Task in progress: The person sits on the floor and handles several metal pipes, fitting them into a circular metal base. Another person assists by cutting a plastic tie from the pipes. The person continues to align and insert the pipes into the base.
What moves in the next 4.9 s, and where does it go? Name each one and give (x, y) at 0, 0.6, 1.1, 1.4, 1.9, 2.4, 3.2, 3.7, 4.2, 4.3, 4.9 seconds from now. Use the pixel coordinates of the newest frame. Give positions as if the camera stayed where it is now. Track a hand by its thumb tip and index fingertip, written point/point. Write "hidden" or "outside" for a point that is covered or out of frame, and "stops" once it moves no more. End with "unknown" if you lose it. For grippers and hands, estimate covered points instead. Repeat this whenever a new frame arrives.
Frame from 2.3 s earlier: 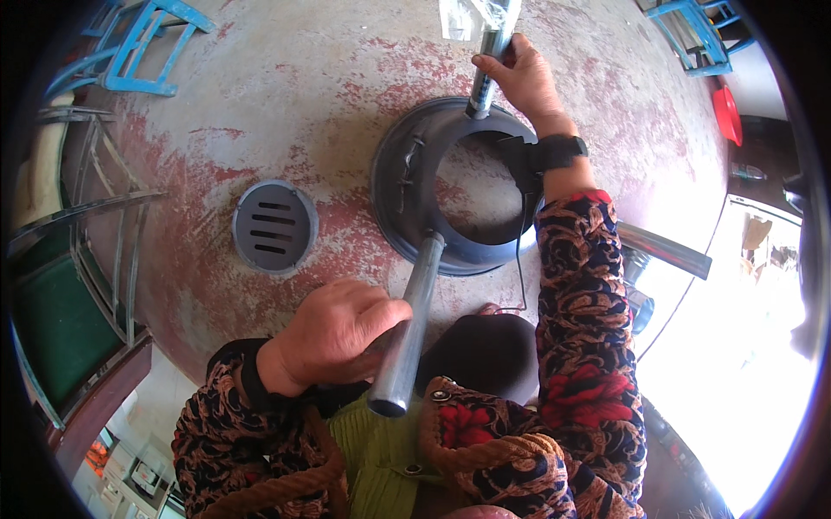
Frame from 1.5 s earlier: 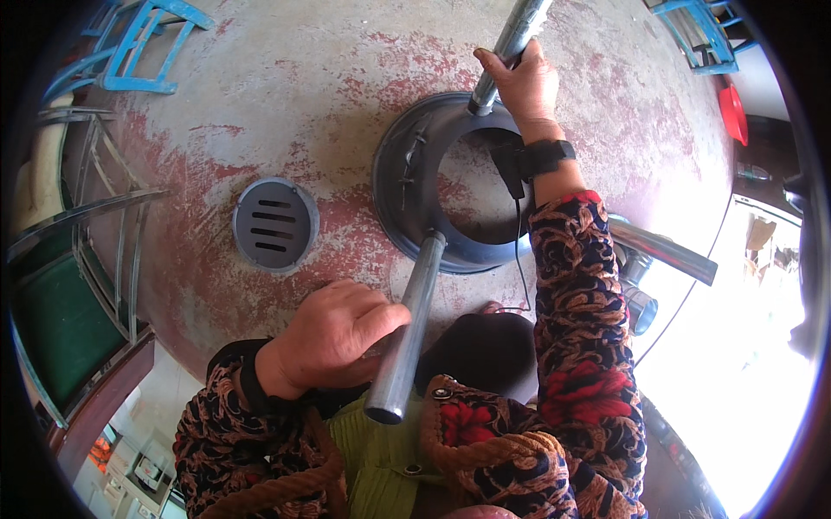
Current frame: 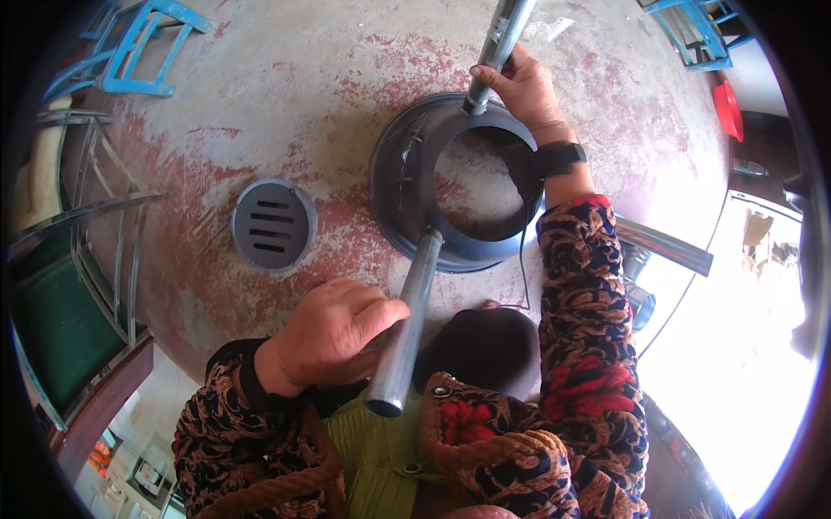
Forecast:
metal pipe leg with clear plastic tape: (497, 49) (496, 48) (498, 47) (497, 46) (518, 50) (510, 53) (508, 53) (495, 54) stops
right hand: (469, 71)/(490, 65) (472, 63)/(487, 54) (460, 55)/(500, 57) (475, 61)/(487, 55) (490, 59)/(515, 56) (486, 62)/(488, 53) (472, 59)/(512, 61) (471, 72)/(497, 65) (464, 67)/(499, 64) (466, 68)/(494, 62) (471, 72)/(492, 60)

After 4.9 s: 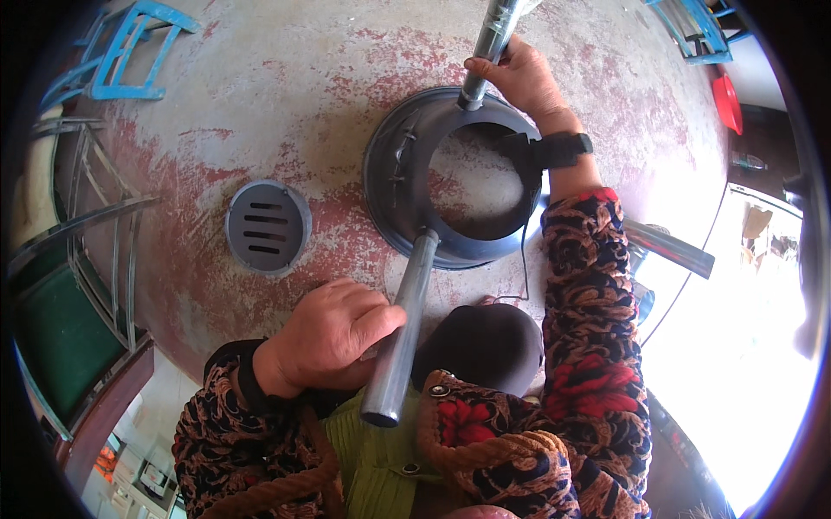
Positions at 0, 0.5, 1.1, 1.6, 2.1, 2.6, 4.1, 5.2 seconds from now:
metal pipe leg with clear plastic tape: (492, 44) (491, 45) (492, 44) (490, 40) (487, 44) (491, 36) (488, 29) (489, 24)
left hand: (395, 346)/(399, 323) (395, 346)/(398, 326) (394, 349)/(397, 327) (393, 345)/(399, 325) (392, 347)/(400, 328) (392, 351)/(396, 332) (247, 249)/(233, 209) (508, 4)/outside
right hand: (463, 66)/(485, 53) (460, 65)/(493, 58) (464, 62)/(487, 56) (476, 60)/(482, 48) (469, 31)/(475, 22) outside/(480, 12) (488, 24)/(475, 9) (550, 204)/(558, 179)

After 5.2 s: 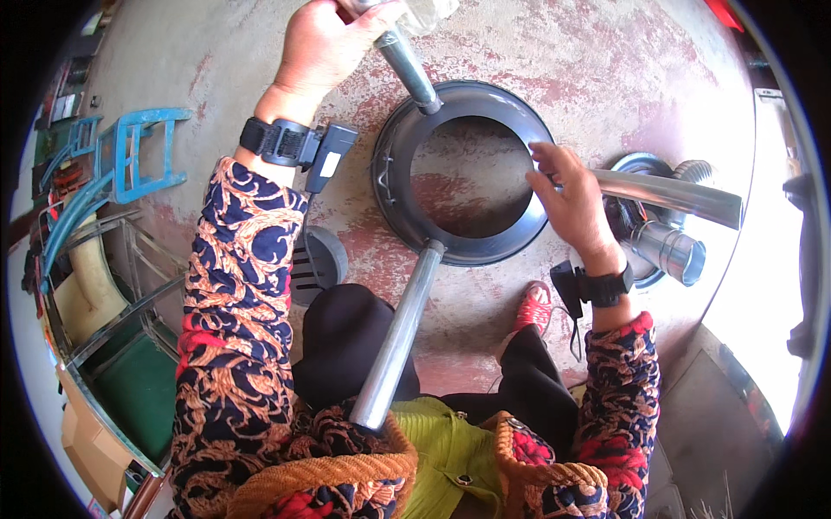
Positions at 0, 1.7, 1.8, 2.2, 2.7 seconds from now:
metal pipe leg with clear plastic tape: (387, 36) outside outside outside (352, 0)
left hand: (390, 10)/(376, 8) outside outside outside outside
right hand: (533, 178)/(535, 149) (505, 202)/(503, 181) stops

